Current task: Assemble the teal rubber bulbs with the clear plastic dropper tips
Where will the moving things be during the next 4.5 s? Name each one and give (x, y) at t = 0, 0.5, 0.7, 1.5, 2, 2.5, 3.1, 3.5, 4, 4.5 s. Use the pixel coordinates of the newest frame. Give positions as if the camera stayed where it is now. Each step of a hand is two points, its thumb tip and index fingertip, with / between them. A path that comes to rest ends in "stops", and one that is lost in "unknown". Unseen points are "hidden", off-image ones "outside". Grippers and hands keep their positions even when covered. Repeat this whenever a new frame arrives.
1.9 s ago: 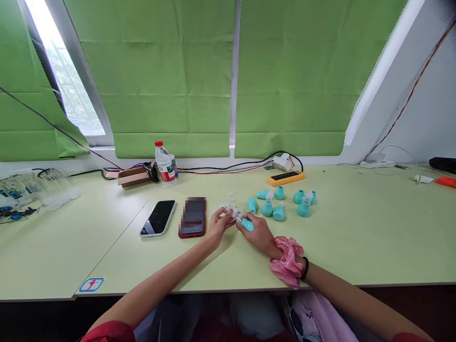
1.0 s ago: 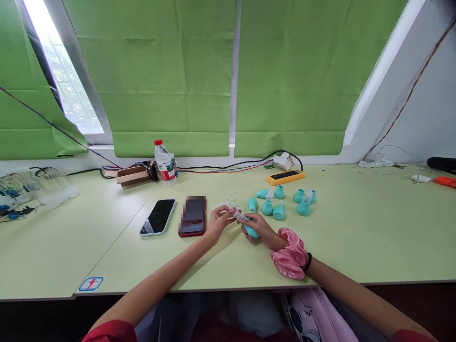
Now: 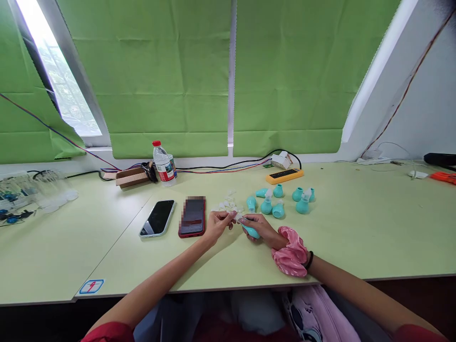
teal rubber bulb with clear tip: (249, 230) (250, 229) (249, 228) (307, 200) stops
left hand: (237, 213)/(238, 223) (236, 213)/(244, 217) (236, 214)/(246, 214) (242, 230)/(249, 228) (236, 225)/(238, 212) unknown
right hand: (241, 220)/(242, 226) (241, 218)/(240, 229) (241, 223)/(241, 229) (298, 196)/(301, 194) (267, 208)/(264, 203) (242, 215)/(234, 209) (238, 218)/(234, 215) (237, 220)/(234, 215) (238, 222)/(232, 217) (237, 224)/(234, 218)

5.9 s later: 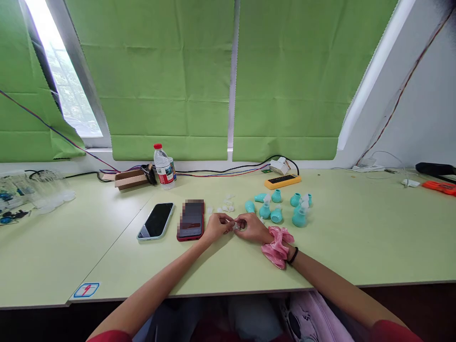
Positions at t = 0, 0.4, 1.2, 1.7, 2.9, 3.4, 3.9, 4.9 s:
teal rubber bulb: (276, 197) (276, 197) (276, 197) (276, 197) (276, 197) (276, 197) (272, 182) (229, 220)
clear plastic dropper tip: (236, 225) (234, 224) (232, 221) (233, 221) (233, 222) (231, 222) (229, 224) (223, 209)
left hand: (236, 223)/(234, 224) (232, 217)/(233, 220) (234, 227)/(237, 219) (235, 227)/(237, 219) (234, 227)/(236, 221) (234, 226)/(235, 218) (231, 227)/(233, 220) (227, 211)/(226, 205)
right hand: (237, 229)/(236, 228) (237, 227)/(233, 224) (236, 221)/(233, 218) (235, 220)/(233, 216) (273, 208)/(269, 207) unknown

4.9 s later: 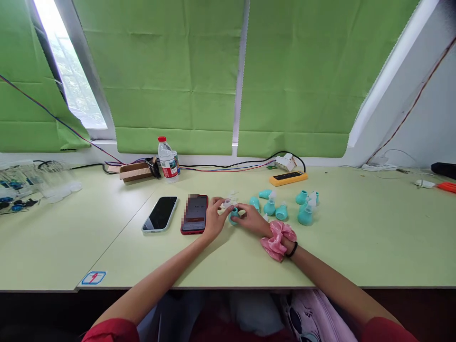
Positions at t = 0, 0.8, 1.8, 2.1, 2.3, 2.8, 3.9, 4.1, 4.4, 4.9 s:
teal rubber bulb: (234, 216) (242, 215) (241, 218) (242, 219) (244, 222) (248, 223) (248, 211) stops
clear plastic dropper tip: (228, 204) (232, 210) (233, 214) (234, 215) (233, 214) (236, 213) (240, 206) (240, 206) (238, 206) (235, 207)
left hand: (232, 207)/(231, 200) (233, 208)/(234, 212) (236, 210)/(235, 216) (238, 212)/(235, 219) (238, 212)/(236, 220) (240, 210)/(241, 216) (219, 211)/(223, 211) (221, 213)/(223, 213) (226, 213)/(226, 213) (229, 200)/(230, 202)
right hand: (233, 218)/(231, 212) (240, 216)/(238, 212) (240, 221)/(239, 220) (238, 226)/(239, 223) (236, 228)/(236, 225) (237, 218)/(239, 224) (238, 210)/(242, 214) (238, 211)/(242, 215) stops

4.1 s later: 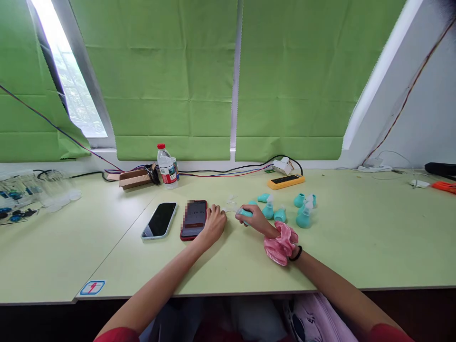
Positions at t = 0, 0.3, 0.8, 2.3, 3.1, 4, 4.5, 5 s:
teal rubber bulb: (245, 215) (244, 214) (244, 216) (245, 218) (213, 196) stops
teal rubber bulb: (252, 203) (252, 203) (252, 203) (252, 203) (252, 203) (252, 203) (258, 203) (242, 204)
clear plastic dropper tip: (237, 211) (236, 211) (233, 212) (237, 205) (211, 188) stops
left hand: (219, 218)/(222, 218) (224, 218)/(225, 218) (227, 205)/(227, 207) (236, 199)/(236, 194) (212, 186)/(211, 175) (231, 221)/(229, 225) (235, 224)/(236, 228) (232, 222)/(233, 222)
right hand: (236, 216)/(240, 219) (237, 218)/(240, 221) (237, 219)/(240, 221) (239, 205)/(235, 212) (234, 225)/(230, 214) (240, 217)/(235, 215) (244, 215)/(241, 211) (244, 219)/(238, 212)

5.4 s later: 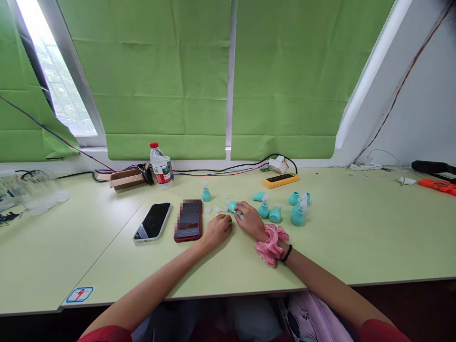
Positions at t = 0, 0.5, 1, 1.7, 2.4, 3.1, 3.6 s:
clear plastic dropper tip: hidden hidden (209, 211) (229, 220) (232, 220) (232, 221) (228, 222)
left hand: (229, 225)/(231, 224) (213, 200)/(215, 200) (206, 196)/(207, 193) (225, 220)/(229, 217) (229, 220)/(231, 219) (231, 221)/(234, 222) (229, 227)/(234, 218)
right hand: (238, 214)/(234, 211) (224, 215)/(218, 204) (208, 215)/(207, 210) (234, 222)/(234, 224) (235, 225)/(239, 228) stops

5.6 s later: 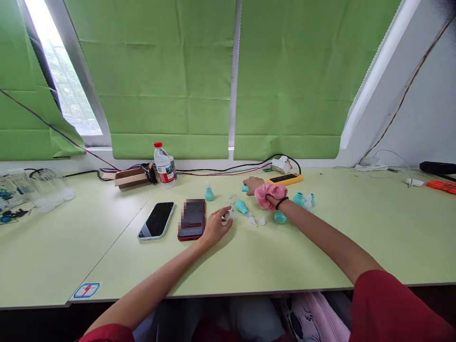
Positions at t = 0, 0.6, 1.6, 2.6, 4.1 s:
teal rubber bulb: hidden (240, 216) (241, 222) (251, 208) (246, 220)
clear plastic dropper tip: (229, 215) (228, 210) (233, 221) (242, 207) (236, 217)
left hand: (231, 220)/(233, 209) (231, 211)/(230, 209) (236, 224)/(230, 232) (222, 219)/(231, 216) (231, 215)/(232, 211)

